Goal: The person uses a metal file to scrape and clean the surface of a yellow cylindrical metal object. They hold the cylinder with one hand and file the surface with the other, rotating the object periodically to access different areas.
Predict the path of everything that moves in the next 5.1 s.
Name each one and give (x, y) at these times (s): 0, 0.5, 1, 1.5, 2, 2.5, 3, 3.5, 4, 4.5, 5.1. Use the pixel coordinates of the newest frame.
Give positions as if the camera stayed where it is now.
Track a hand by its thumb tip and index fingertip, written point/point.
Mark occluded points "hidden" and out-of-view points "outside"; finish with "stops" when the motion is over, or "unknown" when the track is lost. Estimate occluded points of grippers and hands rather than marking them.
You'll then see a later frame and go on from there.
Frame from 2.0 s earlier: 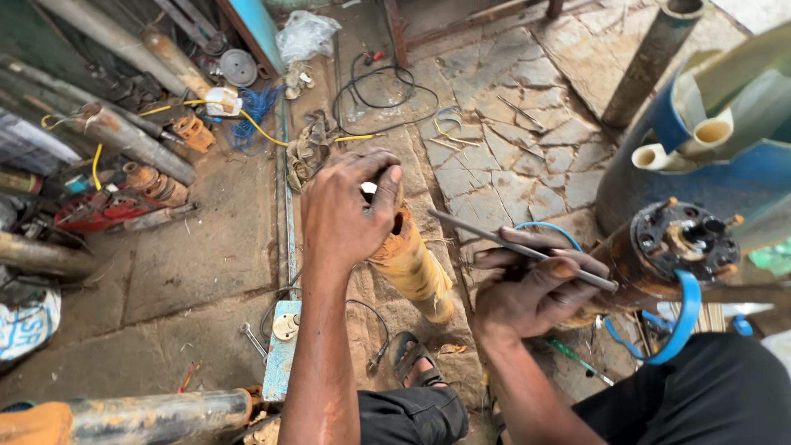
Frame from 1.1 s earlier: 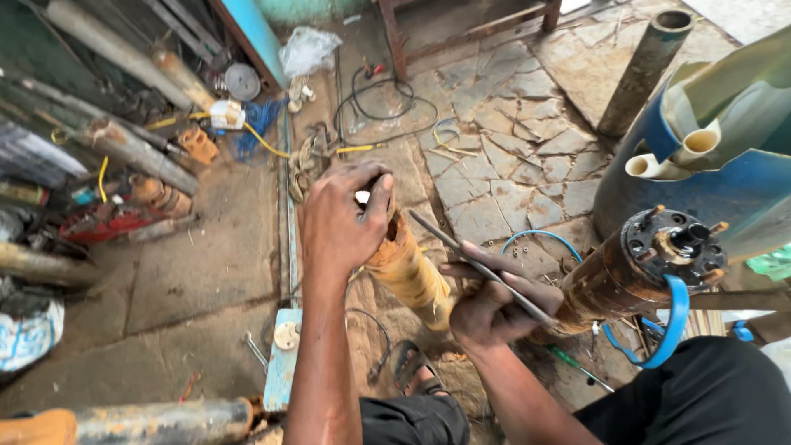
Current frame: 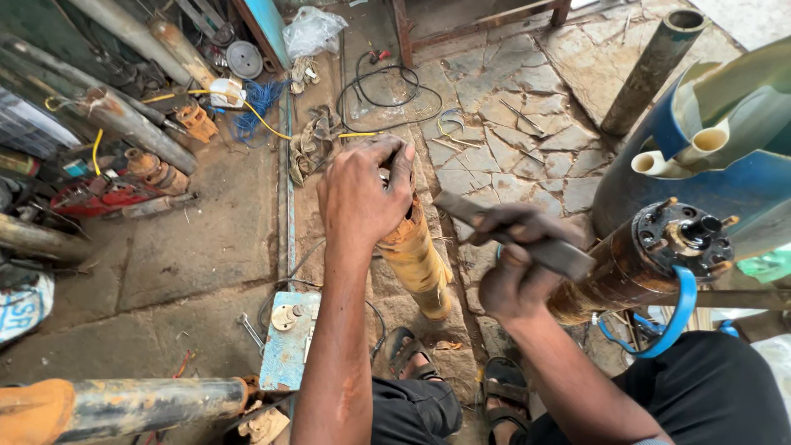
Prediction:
rusty yellow metal cylinder: (414, 256) (409, 260) (408, 259) (400, 229) (391, 219) (383, 228) (383, 232) (389, 234) (412, 253) (435, 250) (437, 244)
flat metal file: (513, 235) (464, 211) (455, 209) (488, 214) (462, 229) (416, 215) (417, 207) (445, 229) (497, 220) (544, 245) (527, 228)
left hand: (410, 145)/(401, 144) (410, 135)/(398, 142) (380, 134)/(391, 160) (344, 120)/(362, 138) (338, 117)/(337, 138) (344, 128)/(351, 144) (338, 130)/(351, 145) (348, 122)/(357, 139) (363, 125)/(370, 173) (417, 140)/(397, 138) (419, 136)/(397, 135)
right hand: (521, 248)/(525, 225) (455, 213)/(460, 216) (461, 211)/(467, 203) (516, 216)/(498, 210) (472, 234)/(472, 220) (422, 221)/(419, 217) (420, 216)/(415, 210) (453, 227)/(452, 206) (520, 222)/(518, 206) (577, 250)/(545, 242) (500, 220)/(543, 223)

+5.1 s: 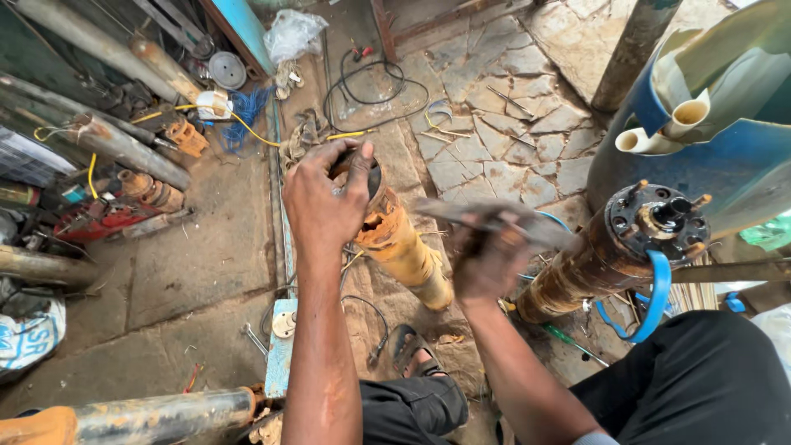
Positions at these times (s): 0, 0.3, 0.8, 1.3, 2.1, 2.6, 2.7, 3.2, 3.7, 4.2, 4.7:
rusty yellow metal cylinder: (403, 251) (397, 248) (392, 257) (395, 262) (388, 259) (388, 257) (382, 260) (374, 256) (380, 260) (396, 243) (394, 237)
flat metal file: (497, 224) (504, 235) (454, 219) (465, 205) (462, 223) (454, 202) (499, 218) (445, 198) (450, 205) (469, 204) (482, 165)
left hand: (371, 144)/(352, 143) (363, 141)/(347, 143) (349, 144)/(334, 148) (341, 142)/(331, 147) (342, 141)/(328, 148) (332, 141)/(322, 147) (327, 143)/(319, 148) (323, 141)/(318, 149) (313, 135)/(316, 156) (366, 139)/(347, 128) (368, 144)/(349, 132)
right hand: (470, 218)/(512, 218) (494, 237)/(500, 236) (483, 225)/(462, 213) (489, 215)/(484, 196) (480, 222)/(467, 212) (471, 207)/(463, 201) (501, 219)/(471, 205) (469, 193)/(453, 190) (450, 205)/(444, 196) (473, 208)/(468, 184) (479, 162)/(475, 155)

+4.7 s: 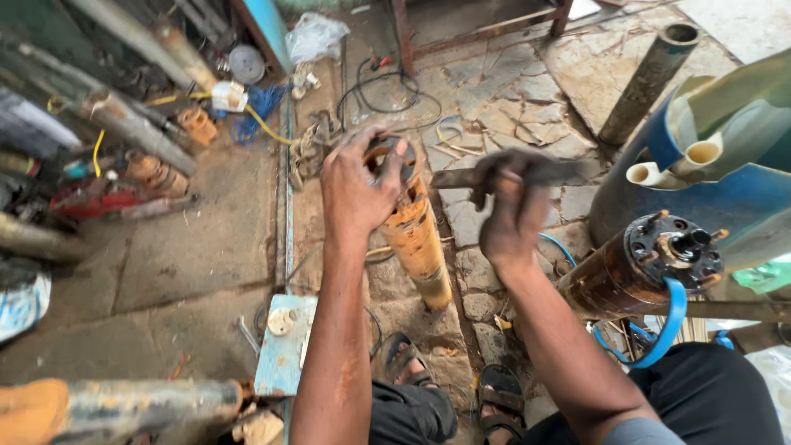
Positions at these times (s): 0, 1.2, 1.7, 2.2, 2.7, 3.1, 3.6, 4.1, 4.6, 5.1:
rusty yellow metal cylinder: (414, 236) (413, 243) (414, 239) (415, 240) (417, 243) (421, 240) (419, 219) (406, 218) (401, 228) (401, 230)
flat metal file: (509, 174) (478, 193) (475, 187) (475, 209) (474, 207) (476, 201) (476, 219) (487, 210) (478, 202) (447, 199)
left hand: (399, 145)/(381, 132) (404, 142)/(384, 132) (403, 139)/(384, 128) (393, 133)/(386, 131) (385, 136)/(387, 137) (383, 133)/(382, 132) (370, 120)/(366, 119) (350, 124)/(350, 123) (349, 134)/(346, 132) (358, 144)/(356, 137)
right hand: (507, 170)/(503, 164) (459, 191)/(461, 187) (474, 187)/(479, 187) (467, 203)/(475, 201) (465, 207)/(476, 210) (479, 197)/(477, 192) (475, 210)/(466, 201) (499, 209)/(479, 200) (493, 195)/(468, 191) (460, 188)/(447, 188)

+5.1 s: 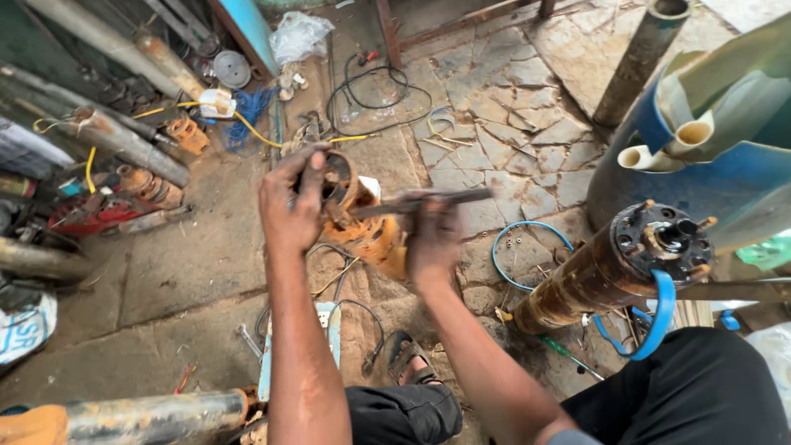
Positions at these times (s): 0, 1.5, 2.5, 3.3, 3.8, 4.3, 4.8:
rusty yellow metal cylinder: (373, 239) (379, 251) (388, 254) (387, 257) (383, 261) stops
flat metal file: (421, 203) (447, 200) (458, 186) (439, 219) (423, 222) (419, 205) (450, 186)
left hand: (320, 154)/(321, 146) (325, 156)/(327, 148) (351, 159)/(345, 147) (349, 155)/(344, 145) (354, 155)/(348, 145) (356, 147)/(350, 141) (356, 148)/(350, 143)
right hand: (434, 191)/(421, 191) (449, 191)/(434, 194) (457, 172)/(432, 188) (425, 215)/(431, 212) (403, 233)/(409, 230) (402, 220)/(409, 214) (435, 186)/(433, 184)

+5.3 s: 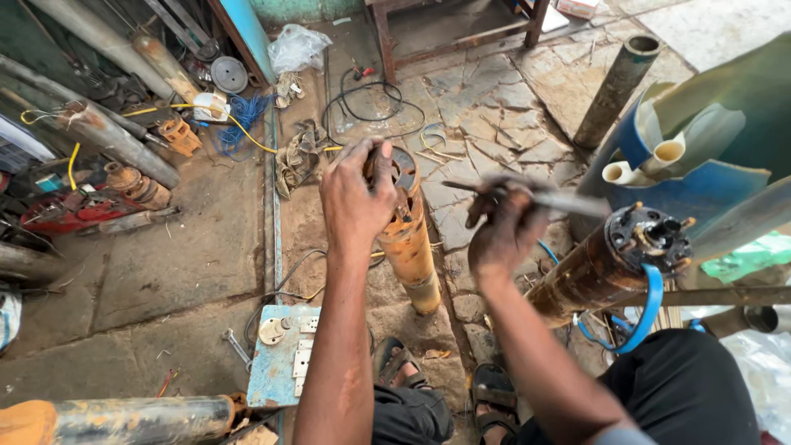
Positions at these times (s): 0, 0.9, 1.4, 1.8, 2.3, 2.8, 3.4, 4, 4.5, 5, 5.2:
rusty yellow metal cylinder: (407, 246) (403, 235) (402, 242) (417, 237) (420, 237) (409, 236) (409, 240) (407, 247) (410, 248) (413, 246) (412, 241)
flat metal file: (525, 197) (472, 212) (491, 206) (499, 218) (518, 218) (514, 172) (451, 178) (490, 204) (509, 203) (485, 198) (521, 213)
left hand: (384, 146)/(379, 145) (358, 143)/(354, 144) (363, 147)/(357, 149) (404, 138)/(359, 153) (421, 140)/(382, 125) (405, 141)/(370, 129) (402, 140)/(376, 127) (392, 147)/(376, 136) (398, 148)/(381, 137) (398, 147)/(383, 135) (392, 139)/(376, 128)
right hand: (512, 197)/(501, 188) (490, 214)/(470, 217) (503, 199)/(481, 202) (505, 207)/(492, 206) (530, 227)/(526, 204) (510, 170)/(496, 163) (443, 181)/(438, 181) (492, 196)/(481, 193) (506, 202)/(494, 196) (497, 193)/(498, 195) (520, 209)/(503, 201)

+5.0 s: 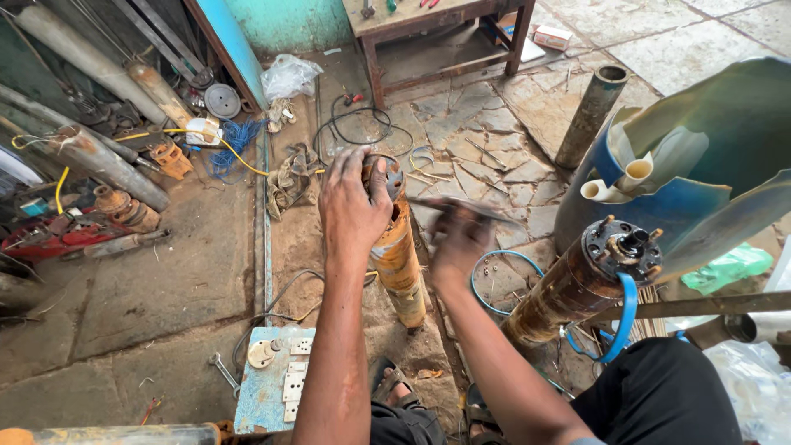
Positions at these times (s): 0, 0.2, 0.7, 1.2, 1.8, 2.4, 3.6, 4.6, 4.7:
rusty yellow metal cylinder: (395, 257) (395, 253) (390, 251) (389, 243) (391, 242) (389, 247) (384, 238) (390, 229) (386, 226)
flat metal file: (465, 209) (498, 223) (482, 209) (480, 203) (448, 191) (453, 198) (433, 208) (455, 226) (433, 219)
left hand: (378, 162)/(365, 151) (372, 154)/(357, 145) (361, 153)/(347, 145) (366, 149)/(349, 137) (368, 151)/(352, 140) (369, 155)/(353, 144) (356, 146)/(344, 136) (362, 159)/(357, 144) (361, 157)/(357, 143)
right hand: (475, 204)/(477, 206) (496, 218)/(481, 212) (489, 204)/(471, 196) (480, 201)/(468, 195) (454, 190)/(453, 189) (452, 194)/(441, 191) (429, 205)/(433, 204) (462, 225)/(452, 214) (438, 222)/(428, 214)

